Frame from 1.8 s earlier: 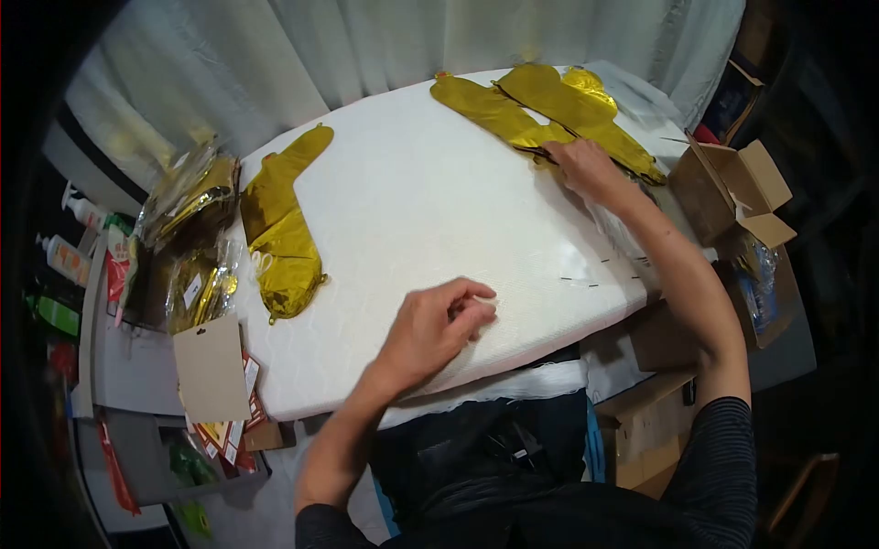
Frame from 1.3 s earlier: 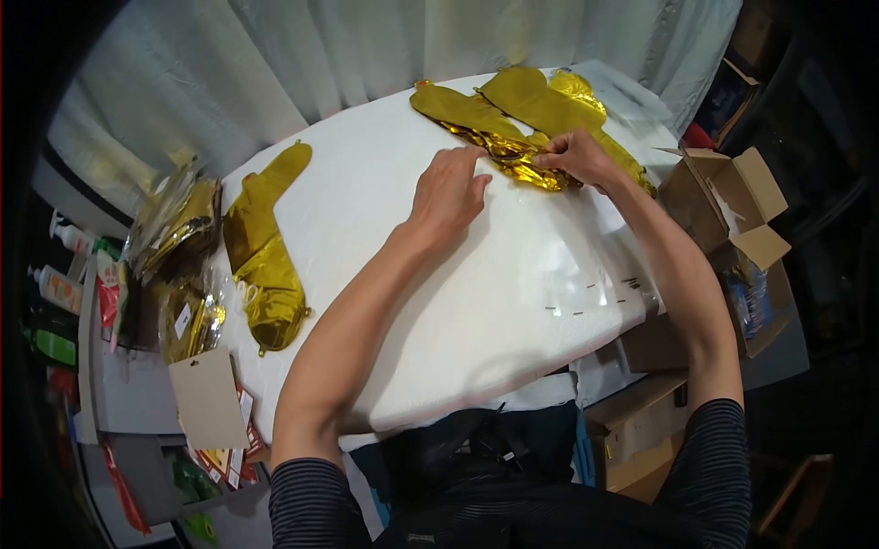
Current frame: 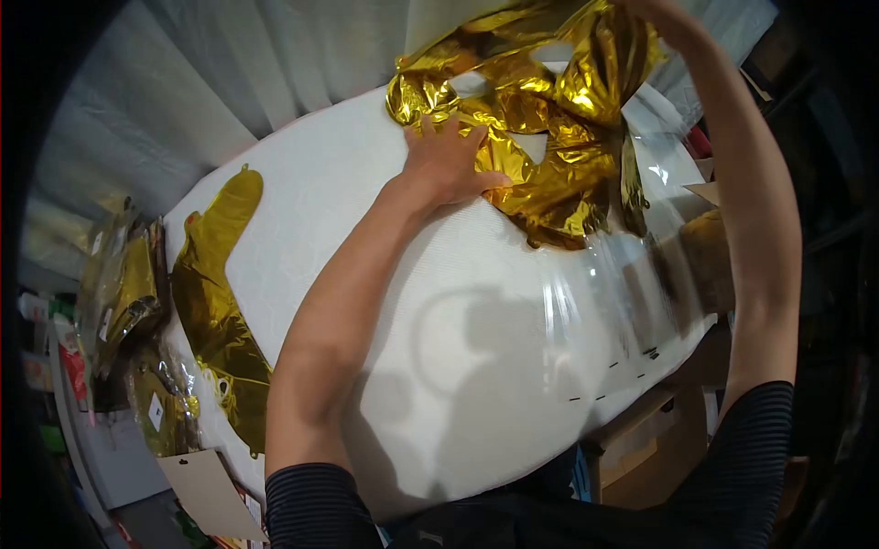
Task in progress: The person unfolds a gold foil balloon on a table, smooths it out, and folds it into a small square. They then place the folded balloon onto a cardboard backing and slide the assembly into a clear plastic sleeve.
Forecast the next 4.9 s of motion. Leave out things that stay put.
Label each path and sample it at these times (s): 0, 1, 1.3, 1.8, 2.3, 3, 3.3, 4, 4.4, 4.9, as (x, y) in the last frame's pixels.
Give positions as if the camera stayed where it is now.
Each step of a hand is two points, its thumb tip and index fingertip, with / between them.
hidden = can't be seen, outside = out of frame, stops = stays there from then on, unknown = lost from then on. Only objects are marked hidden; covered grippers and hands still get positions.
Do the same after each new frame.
gold foil letter A balloon: (549, 69) (618, 17) (654, 5) (672, 27) (532, 291) (414, 306) stops
gold foil balloon with long valve tab: (629, 185) (629, 185) (629, 185) (629, 185) (629, 185) (640, 135) (639, 141) (728, 82) (622, 73) (623, 104)
gold foil balloon with long valve tab: hidden hidden hidden hidden hidden (641, 139) (639, 145) (726, 85) (622, 76) (624, 107)
left hand: (507, 184)/(480, 124) (544, 137)/(525, 93) (526, 142)/(503, 110) (472, 12)/(541, 69) (453, 184)/(455, 204) (305, 235)/(288, 220) (306, 240)/(287, 224) stops

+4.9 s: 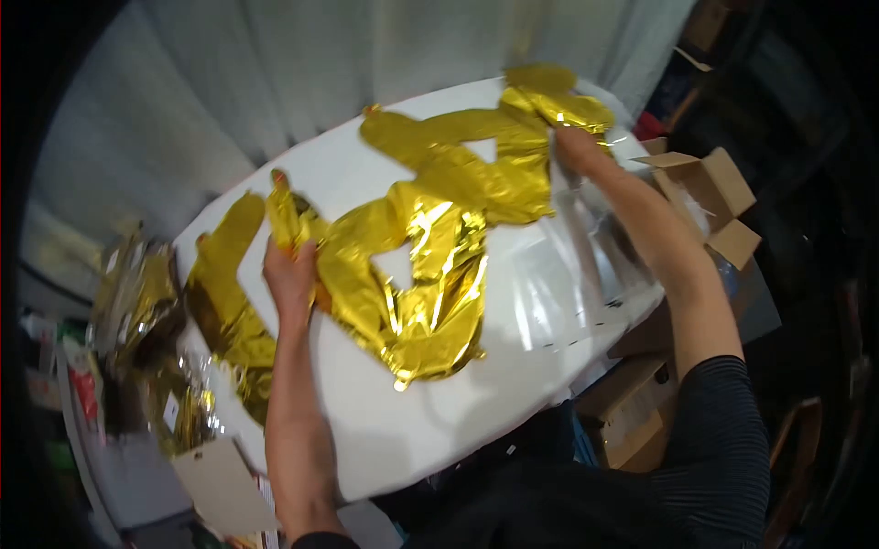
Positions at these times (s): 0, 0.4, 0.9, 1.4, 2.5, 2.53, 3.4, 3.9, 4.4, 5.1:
gold foil letter A balloon: (405, 281) (377, 293) (373, 298) (381, 290) (414, 286) stops
gold foil L-shaped balloon: (229, 305) (229, 305) (229, 305) (229, 305) (229, 305) (229, 305) (236, 315) (227, 309) (239, 318) (247, 327)
gold foil balloon with long valve tab: (560, 102) (567, 119) stops
gold foil balloon with long valve tab: (560, 104) (570, 124) (570, 124) (570, 124) hidden hidden hidden hidden hidden hidden
left hand: (309, 241)/(295, 232) (271, 241)/(265, 236) (273, 271)/(252, 254) (288, 260)/(264, 254) (263, 435)/(245, 422) (259, 438)/(241, 423) (222, 427)/(220, 416) (258, 379)/(247, 363) (245, 371)/(241, 358) (246, 357)/(246, 355)
right hand: (560, 144)/(557, 140) (496, 213)/(479, 199) (449, 231)/(452, 215) (441, 304)/(415, 266) (356, 420)/(334, 403) (344, 419)/(322, 402) (283, 362)/(282, 349) (275, 367)/(285, 360) (263, 356)/(283, 356) (303, 413)/(288, 408)

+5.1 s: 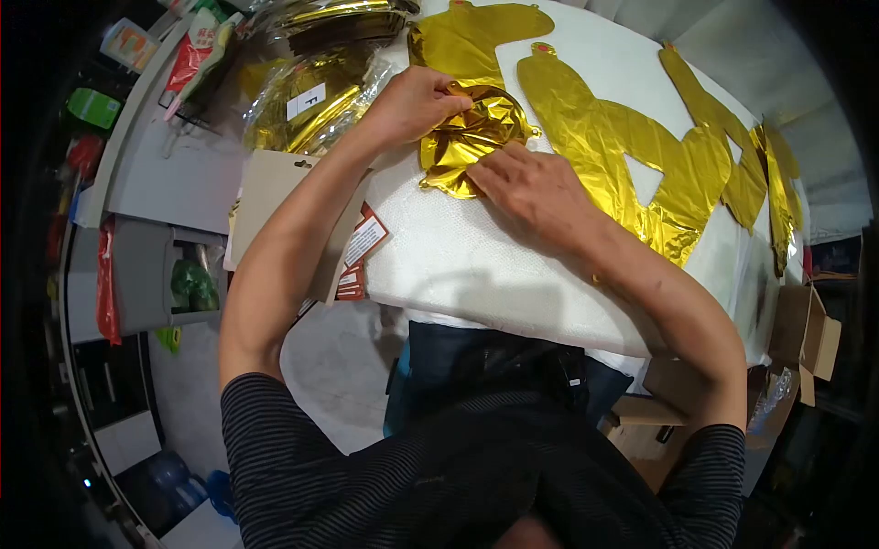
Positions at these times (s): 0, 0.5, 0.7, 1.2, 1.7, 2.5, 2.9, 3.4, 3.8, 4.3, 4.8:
gold foil L-shaped balloon: (464, 89) (464, 89) (461, 83) (460, 74) (457, 63) outside (622, 162) (634, 189) (633, 181) (633, 175) (638, 171)
left hand: (462, 104)/(453, 106) (463, 104)/(456, 104) (467, 104)/(455, 106) (465, 82)/(448, 110) (420, 70)/(416, 83) outside/(558, 15) (615, 85)/(610, 83) (634, 76)/(637, 73) (634, 75)/(638, 73) (668, 84)/(645, 83) (659, 88)/(653, 81)
right hand: (491, 191)/(480, 175) (484, 203)/(477, 181) (484, 177)/(489, 172) (477, 147)/(497, 136) (491, 123)/(490, 113) unknown

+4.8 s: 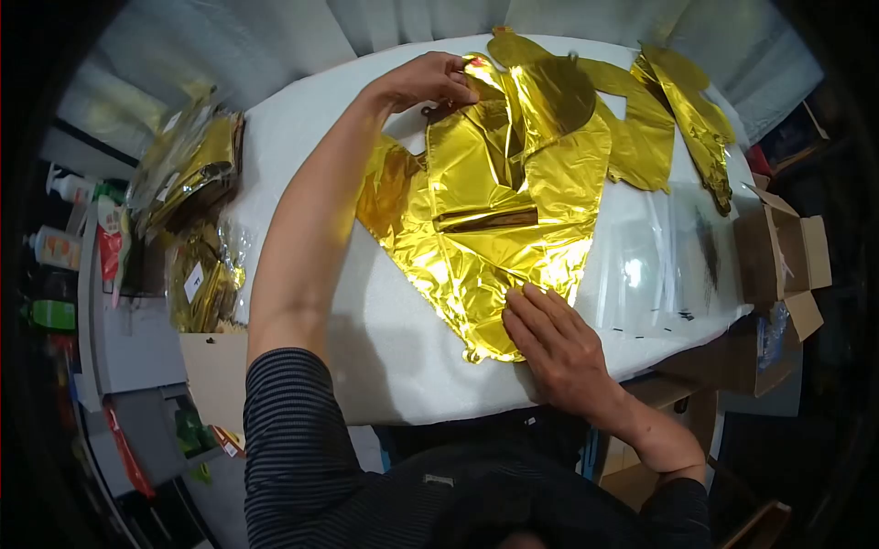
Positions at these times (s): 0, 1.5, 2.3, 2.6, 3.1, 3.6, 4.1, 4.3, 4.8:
gold foil L-shaped balloon: (492, 206) hidden (503, 206) (498, 178) stops
gold foil balloon with long valve tab: (694, 117) (694, 117) (694, 117) (694, 117) (694, 117) (694, 117) (689, 105) (696, 99) (727, 103)

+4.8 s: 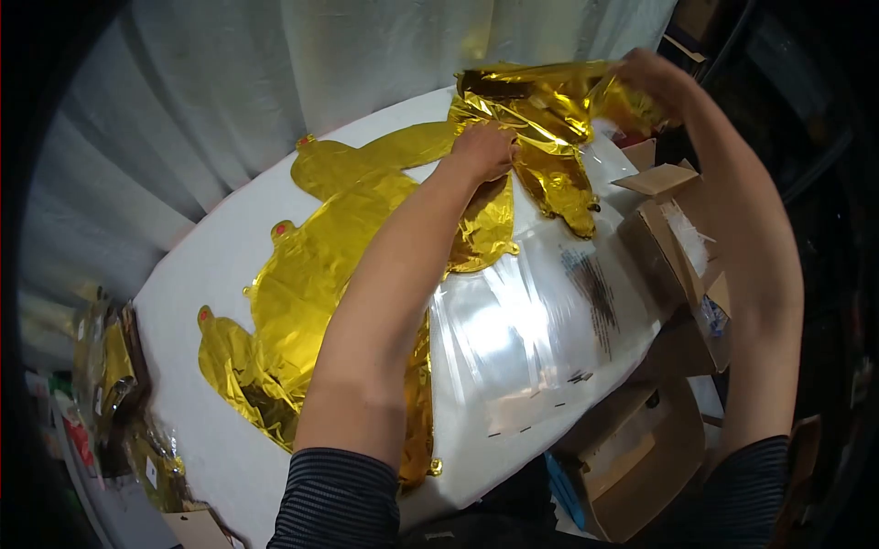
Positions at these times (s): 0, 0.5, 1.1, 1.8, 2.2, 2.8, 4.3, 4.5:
gold foil balloon with long valve tab: (570, 93) (635, 40) (613, 62) (468, 208) (340, 116) (313, 188) (347, 364) (341, 371)
gold foil balloon with long valve tab: (547, 167) (547, 167) (547, 167) (542, 153) (537, 141) stops
left hand: (517, 155)/(510, 141) (569, 111)/(521, 60) (509, 66)/(510, 47) (394, 119)/(414, 110) (260, 58)/(270, 45) (132, 146)/(156, 113) (265, 292)/(246, 263) (261, 301)/(244, 267)
right hand: (609, 69)/(622, 75) outside (688, 19)/(684, 10) (530, 145)/(522, 138) (521, 155)/(515, 142) (394, 238)/(395, 246) (403, 444)/(415, 410) (405, 444)/(418, 411)

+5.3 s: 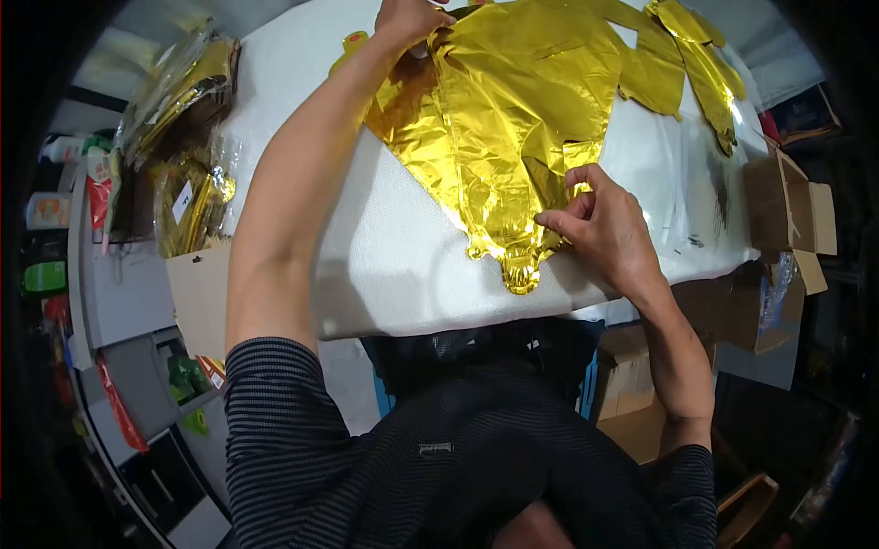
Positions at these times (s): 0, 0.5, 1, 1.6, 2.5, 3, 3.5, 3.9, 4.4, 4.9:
gold foil letter A balloon: (481, 144) (481, 144) (481, 144) (481, 144) (479, 125) (516, 122) stops
gold foil balloon with long valve tab: (511, 124) (519, 123) (527, 118) (532, 110) stops
left hand: (451, 22)/(441, 5) (453, 20)/(438, 4) (451, 26)/(443, 8) (389, 19)/(369, 8) (400, 44)/(387, 41) (418, 76)/(417, 28) (450, 149)/(446, 78) (438, 128)/(425, 63) (456, 148)/(447, 81) (465, 140)/(453, 76)
right hand: (547, 220)/(570, 195) (548, 218)/(573, 194) (497, 191)/(496, 137) (492, 192)/(500, 144) stops

